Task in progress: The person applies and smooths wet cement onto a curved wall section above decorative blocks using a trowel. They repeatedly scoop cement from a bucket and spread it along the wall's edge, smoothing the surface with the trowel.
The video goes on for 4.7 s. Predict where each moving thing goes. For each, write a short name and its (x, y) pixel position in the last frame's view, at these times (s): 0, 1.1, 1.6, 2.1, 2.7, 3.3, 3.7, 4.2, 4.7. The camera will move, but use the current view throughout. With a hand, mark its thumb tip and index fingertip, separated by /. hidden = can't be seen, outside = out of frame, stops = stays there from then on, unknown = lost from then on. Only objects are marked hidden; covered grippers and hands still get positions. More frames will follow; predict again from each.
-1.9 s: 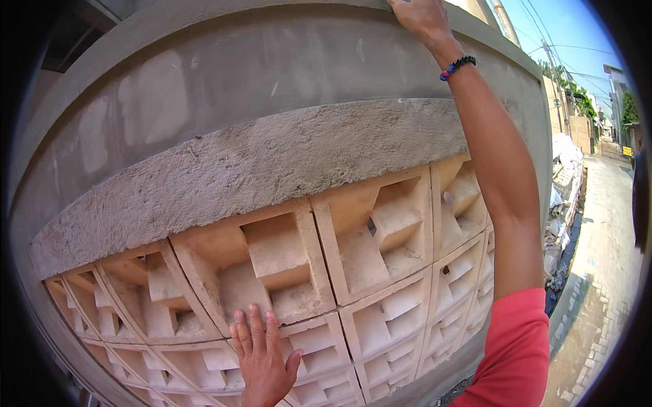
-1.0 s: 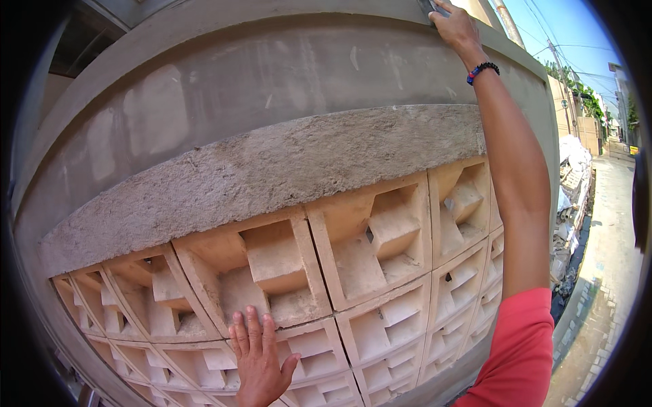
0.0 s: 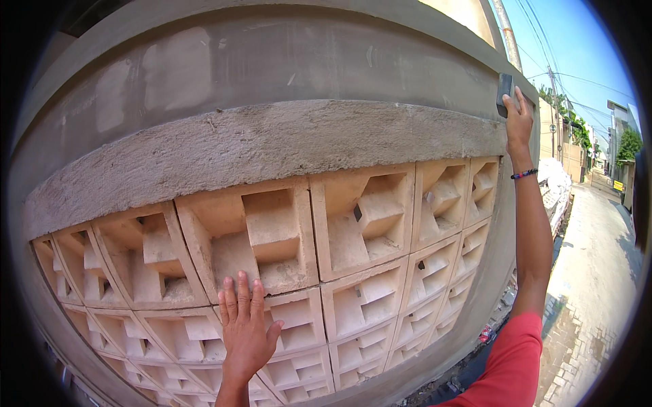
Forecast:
dark grey rectangular sponge float: (505, 94) (444, 310) (407, 397) outside outside outside outside outside outside
left hand: (277, 326)/(255, 282) outside unknown
right hand: (505, 96)/(513, 89) (453, 322)/(452, 299) (418, 406)/(419, 386) outside outside outside outside outside outside

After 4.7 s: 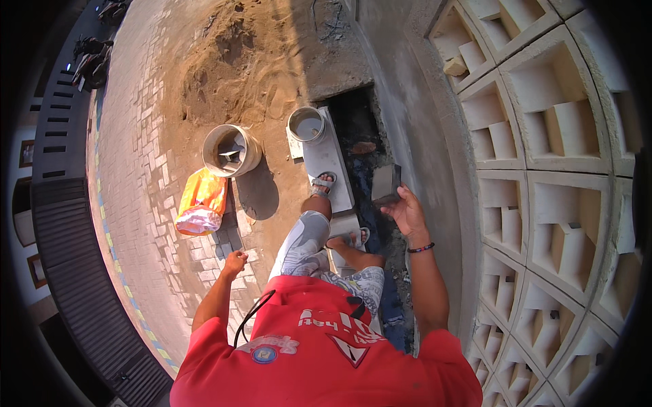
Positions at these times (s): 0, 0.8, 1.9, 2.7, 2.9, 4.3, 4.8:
dark grey rectangular sponge float: (386, 184) (306, 128) (318, 127) (460, 380) outside hidden hidden
left hand: (247, 255)/(247, 257) (242, 283)/(244, 287) (236, 255)/(238, 258) unknown
right hand: (399, 191)/(392, 180) (310, 138)/(308, 130) (319, 119)/(319, 123) (417, 329)/(419, 335) outside unknown

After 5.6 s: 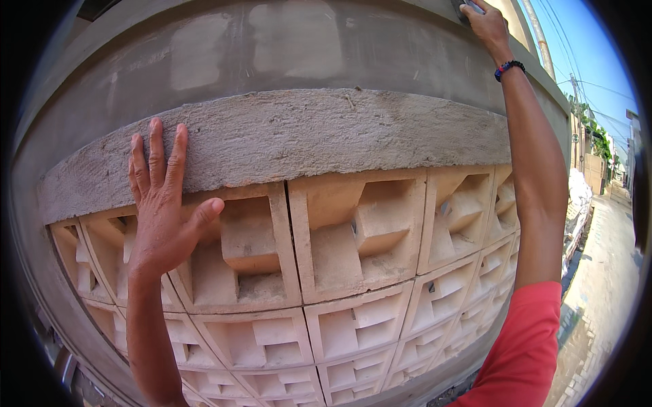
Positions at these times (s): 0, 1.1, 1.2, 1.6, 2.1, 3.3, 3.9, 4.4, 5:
dark grey rectangular sponge float: (464, 8) (454, 5) (450, 3) (463, 1) (449, 4) (466, 6) (443, 17) (493, 29) (484, 33)
left hand: (223, 204)/(181, 129) (203, 210)/(179, 131) (208, 211)/(177, 133) (200, 209)/(176, 132) (196, 208)/(178, 133) (204, 205)/(184, 128) (207, 213)/(171, 133) (201, 211)/(177, 129) (195, 213)/(173, 132)
right hand: (464, 11)/(469, 0) (460, 10)/outside (455, 3)/outside outside (453, 4)/outside (462, 6)/outside (445, 18)/(447, 2) (488, 29)/(491, 18) (483, 38)/(486, 24)

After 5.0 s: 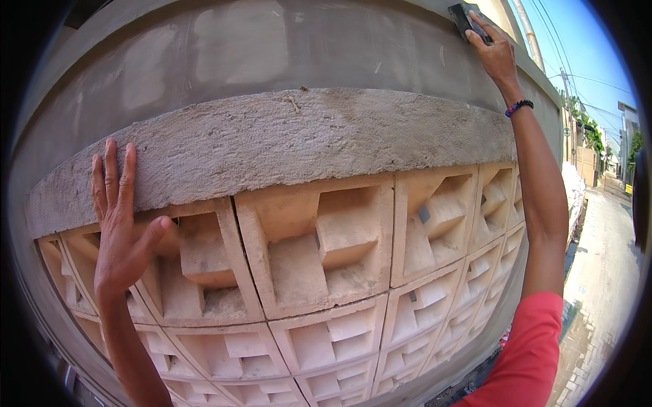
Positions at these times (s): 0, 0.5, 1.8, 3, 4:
dark grey rectangular sponge float: (468, 22) (471, 15) (473, 12) outside outside
left hand: (159, 227)/(132, 148) (174, 220)/(133, 148) (157, 228)/(130, 151) (160, 220)/(140, 147) (172, 213)/(143, 143)
right hand: (467, 28)/(470, 13) (474, 23)/(479, 11) (472, 16)/(475, 5) outside outside

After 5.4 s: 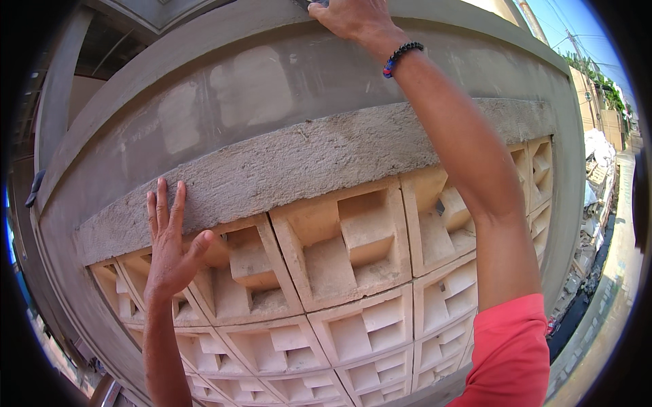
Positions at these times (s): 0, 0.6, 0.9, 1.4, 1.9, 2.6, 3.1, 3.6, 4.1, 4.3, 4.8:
dark grey rectangular sponge float: (314, 3) outside outside outside outside outside outside (403, 3) (450, 4) (424, 1) (437, 8)
left hand: (215, 233)/(180, 184) (210, 188)/(168, 155) (213, 188)/(171, 157) (217, 179)/(178, 154) (219, 178)/(181, 153) (210, 181)/(174, 158) unknown
right hand: (330, 2)/outside outside outside outside outside (393, 0)/outside outside (411, 4)/outside (445, 11)/outside (435, 7)/outside (440, 15)/outside

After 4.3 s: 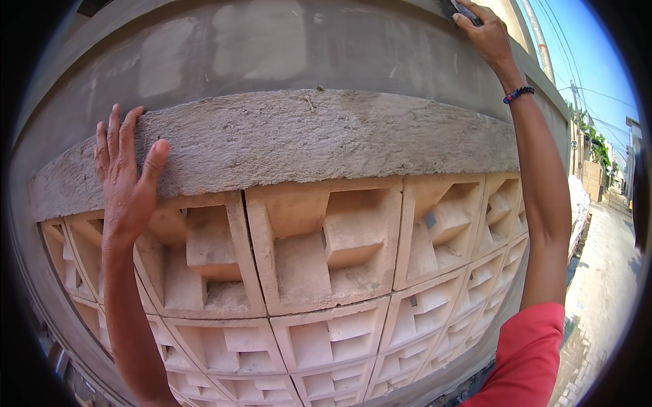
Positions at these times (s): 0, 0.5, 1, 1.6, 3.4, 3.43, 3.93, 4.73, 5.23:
dark grey rectangular sponge float: (459, 11) (471, 22) (472, 6) (475, 13) (468, 16) (480, 22) hidden hidden (492, 37)
right hand: (469, 20)/(470, 3) (472, 28)/(473, 9) (469, 5)/outside (465, 8)/(476, 3) (458, 12)/outside (471, 16)/(476, 5) (479, 13)/(481, 1) (473, 19)/(475, 3) (484, 35)/(485, 19)

